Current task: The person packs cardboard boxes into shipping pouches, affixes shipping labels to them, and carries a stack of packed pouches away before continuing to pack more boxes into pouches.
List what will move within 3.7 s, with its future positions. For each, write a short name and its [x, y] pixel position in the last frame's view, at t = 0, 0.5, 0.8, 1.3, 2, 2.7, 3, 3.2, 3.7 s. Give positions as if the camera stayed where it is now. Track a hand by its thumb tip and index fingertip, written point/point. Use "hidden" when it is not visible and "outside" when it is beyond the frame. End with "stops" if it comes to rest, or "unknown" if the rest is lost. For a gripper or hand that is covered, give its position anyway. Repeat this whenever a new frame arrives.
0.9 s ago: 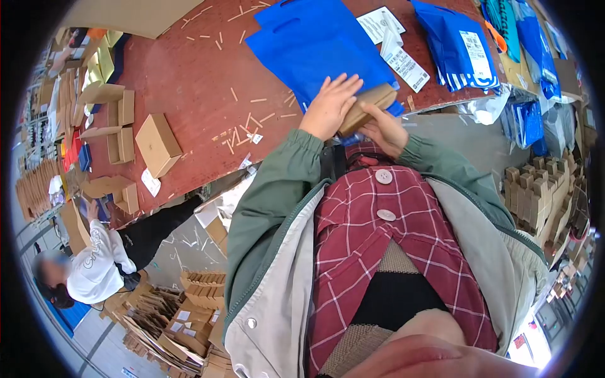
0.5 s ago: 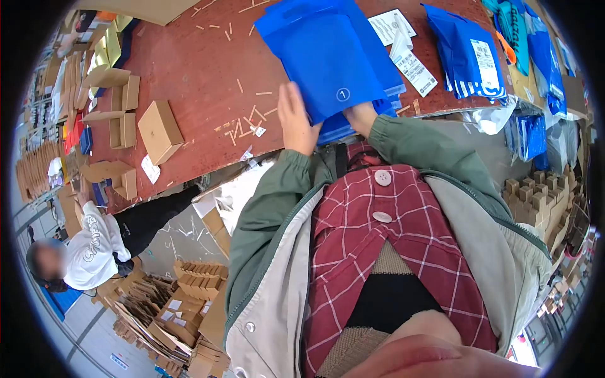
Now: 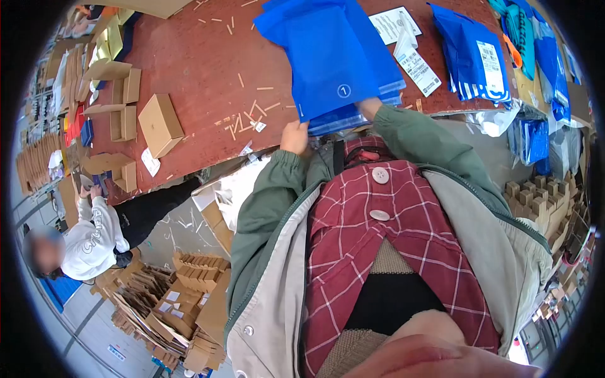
blue shipping pouch: [326, 61] [318, 68] [319, 71] [320, 75] [317, 57] stops
white shipping label: [418, 72] [418, 72] [418, 72] [418, 72] [418, 72] [374, 96] [369, 111] [370, 112] [328, 72]
left hand: [309, 119]/[308, 123] [362, 111]/[364, 98] [373, 125]/[370, 120] [258, 168]/[252, 157] [296, 93]/[296, 99] [365, 81]/[364, 79] [362, 90]/[360, 91] [356, 88]/[352, 87] [308, 58]/[299, 55]
right hand: [347, 104]/[345, 99] [376, 120]/[382, 117] [372, 108]/[370, 112] [389, 100]/[380, 83] [362, 75]/[370, 78] [404, 67]/[396, 66] [380, 88]/[374, 77] [374, 93]/[376, 91] [386, 141]/[393, 139]

